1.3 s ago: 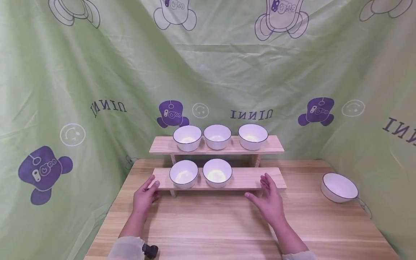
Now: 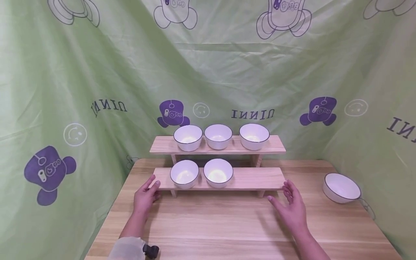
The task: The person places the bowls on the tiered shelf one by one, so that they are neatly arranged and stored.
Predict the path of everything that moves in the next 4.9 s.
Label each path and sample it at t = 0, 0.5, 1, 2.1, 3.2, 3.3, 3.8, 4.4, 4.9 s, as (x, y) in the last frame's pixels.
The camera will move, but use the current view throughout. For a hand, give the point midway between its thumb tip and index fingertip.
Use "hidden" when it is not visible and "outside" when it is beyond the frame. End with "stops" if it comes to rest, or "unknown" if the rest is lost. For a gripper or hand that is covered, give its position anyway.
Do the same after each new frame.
right hand: (281, 190) (290, 191) (298, 192) (327, 192) (348, 192) (348, 192) (349, 191) (348, 188) (346, 188)

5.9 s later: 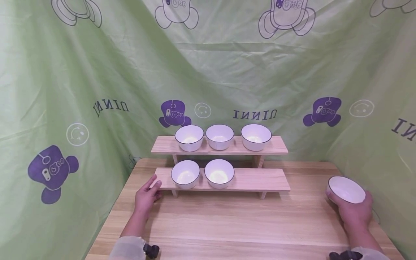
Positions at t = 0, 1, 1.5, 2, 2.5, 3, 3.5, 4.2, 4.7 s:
white bowl with dark rim: (346, 191) (337, 187) (332, 186) (327, 184) (322, 183) (314, 182) (306, 182) (296, 181) (289, 181)
right hand: (352, 192) (343, 188) (338, 187) (333, 185) (329, 185) (320, 184) (312, 184) (302, 183) (292, 183)

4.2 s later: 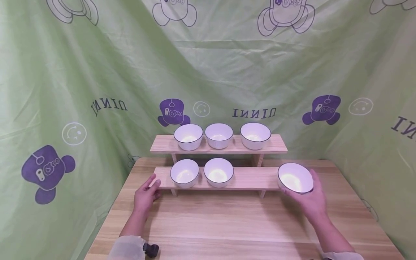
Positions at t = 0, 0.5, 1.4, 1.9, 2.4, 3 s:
white bowl with dark rim: (295, 179) (287, 179) (268, 177) (261, 175) (254, 175) hidden
right hand: (301, 181) (291, 181) (272, 179) (264, 177) (257, 175) unknown

